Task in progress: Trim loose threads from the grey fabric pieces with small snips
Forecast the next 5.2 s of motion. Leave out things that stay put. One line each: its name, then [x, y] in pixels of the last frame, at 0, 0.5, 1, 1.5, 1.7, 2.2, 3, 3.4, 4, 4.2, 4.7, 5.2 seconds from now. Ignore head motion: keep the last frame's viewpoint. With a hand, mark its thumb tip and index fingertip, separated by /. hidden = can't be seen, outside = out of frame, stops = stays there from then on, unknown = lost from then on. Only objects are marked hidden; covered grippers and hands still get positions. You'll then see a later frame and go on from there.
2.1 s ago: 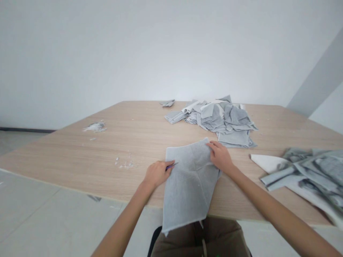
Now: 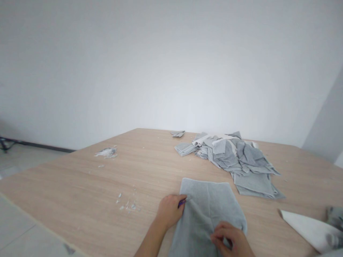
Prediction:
purple thread snips: [182, 202] [185, 204] [188, 203] [191, 203] [191, 202] [188, 201] [182, 199] [178, 196] outside outside [202, 240] [197, 239]
light grey fabric piece: [208, 216] [204, 235] [210, 232] [214, 230] [214, 230] [213, 230] [205, 225] [203, 224] [207, 221] [206, 218] [215, 212] [213, 210]
right hand: [213, 238]/[211, 248] [187, 208]/[185, 214] [142, 199]/[136, 201] [143, 201]/[135, 205] [138, 204]/[137, 206] [157, 183]/[148, 183] [258, 243]/[240, 229] [242, 233]/[235, 229] [243, 228]/[236, 225] [243, 227]/[235, 222] outside/[228, 228] [217, 239]/[210, 222]

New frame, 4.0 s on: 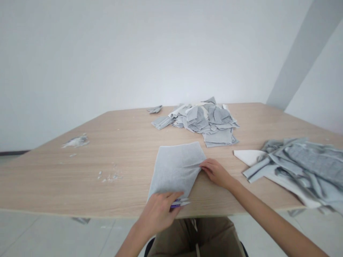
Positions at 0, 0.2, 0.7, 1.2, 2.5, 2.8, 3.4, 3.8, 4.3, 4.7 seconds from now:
purple thread snips: [178, 205] [175, 202] [167, 183] [165, 183] [179, 207] [177, 209] [177, 209] [184, 191] [197, 178] [200, 181]
light grey fabric piece: [176, 171] [176, 169] [179, 164] [179, 163] [185, 173] [185, 172] [184, 171] [186, 165] stops
left hand: [179, 208]/[184, 195] [174, 202]/[180, 200] [176, 179]/[174, 189] [169, 181]/[172, 182] [177, 206]/[185, 203] [175, 207]/[184, 203] [176, 207]/[184, 202] [187, 193]/[192, 179] [204, 175]/[206, 169] [206, 179]/[208, 171]
right hand: [203, 168]/[199, 168] [203, 168]/[198, 167] [192, 187]/[189, 171] [183, 180]/[177, 171] [231, 190]/[225, 188] [235, 191]/[223, 194] [226, 186]/[219, 187] [217, 174]/[213, 174] [214, 175]/[211, 172] [214, 175]/[213, 173]

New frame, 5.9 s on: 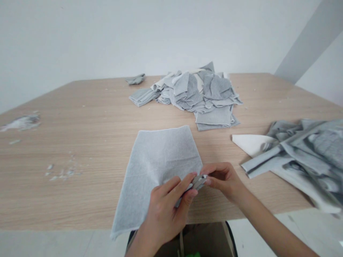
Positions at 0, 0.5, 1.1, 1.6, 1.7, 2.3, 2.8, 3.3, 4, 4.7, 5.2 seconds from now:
purple thread snips: [186, 191] [186, 191] [176, 186] [117, 177] [100, 179] [70, 177] [67, 179] [63, 181] [117, 212] [131, 228] [78, 171]
light grey fabric piece: [159, 168] [157, 170] [150, 173] [134, 186] [121, 190] [104, 189] [117, 180] [99, 187] [139, 189] [164, 182] [168, 162]
left hand: [192, 192]/[197, 176] [190, 192]/[196, 178] [175, 193]/[182, 182] [108, 185]/[130, 186] [91, 184]/[111, 194] [67, 178]/[79, 191] unknown
right hand: [204, 183]/[203, 179] [201, 188]/[201, 180] [182, 180]/[184, 179] [115, 175]/[122, 176] [98, 174]/[105, 177] [72, 172]/[85, 172] [82, 168]/[92, 168] [85, 169]/[101, 159] [190, 216]/[177, 219] [220, 219]/[211, 219] [243, 144]/[234, 137]

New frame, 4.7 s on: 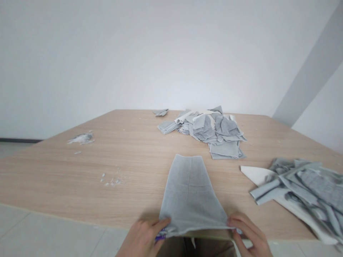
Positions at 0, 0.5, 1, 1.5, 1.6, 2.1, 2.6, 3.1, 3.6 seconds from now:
purple thread snips: [162, 236] [157, 174] [164, 191] [171, 207] [172, 210] [178, 151] [176, 153] [178, 169] [184, 161]
light grey fabric piece: [191, 196] [205, 175] [204, 185] [203, 194] [204, 192] [199, 171] [201, 170] [201, 169] [203, 171]
left hand: [159, 241]/[171, 223] [165, 171]/[167, 169] unknown
right hand: [237, 230]/[230, 227] [248, 168]/[242, 164] unknown

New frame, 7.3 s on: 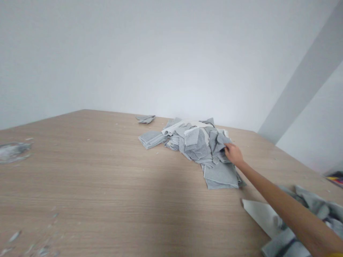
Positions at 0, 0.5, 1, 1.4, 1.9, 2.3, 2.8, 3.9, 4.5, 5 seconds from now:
purple thread snips: hidden hidden outside outside outside outside [144, 217] outside outside outside
darker grey fabric piece: [220, 144] [238, 143] [246, 158] [262, 207] [269, 217] outside outside outside outside outside
right hand: [226, 148]/[223, 145] [252, 123]/[246, 121] [277, 123]/[264, 126] [298, 146]/[276, 156] [299, 161]/[285, 168] outside/[322, 191] [252, 216]/[258, 220] outside outside outside

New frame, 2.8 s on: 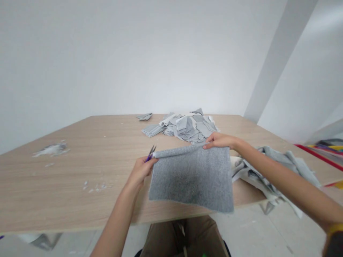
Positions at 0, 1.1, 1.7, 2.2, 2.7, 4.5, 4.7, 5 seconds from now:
purple thread snips: [151, 154] [132, 210] [134, 211] [133, 212] [133, 212] hidden hidden hidden
darker grey fabric piece: [193, 176] [191, 180] [189, 179] [188, 178] [187, 179] [317, 154] [298, 165] [279, 173]
left hand: [160, 157]/[155, 164] [140, 202]/[144, 203] stops
right hand: [204, 149]/[208, 152] [161, 199]/[160, 195] [166, 189]/[165, 194] [166, 189]/[165, 194] [171, 182]/[167, 187] [301, 123]/[305, 127] [287, 137]/[292, 138] [284, 135]/[282, 134]

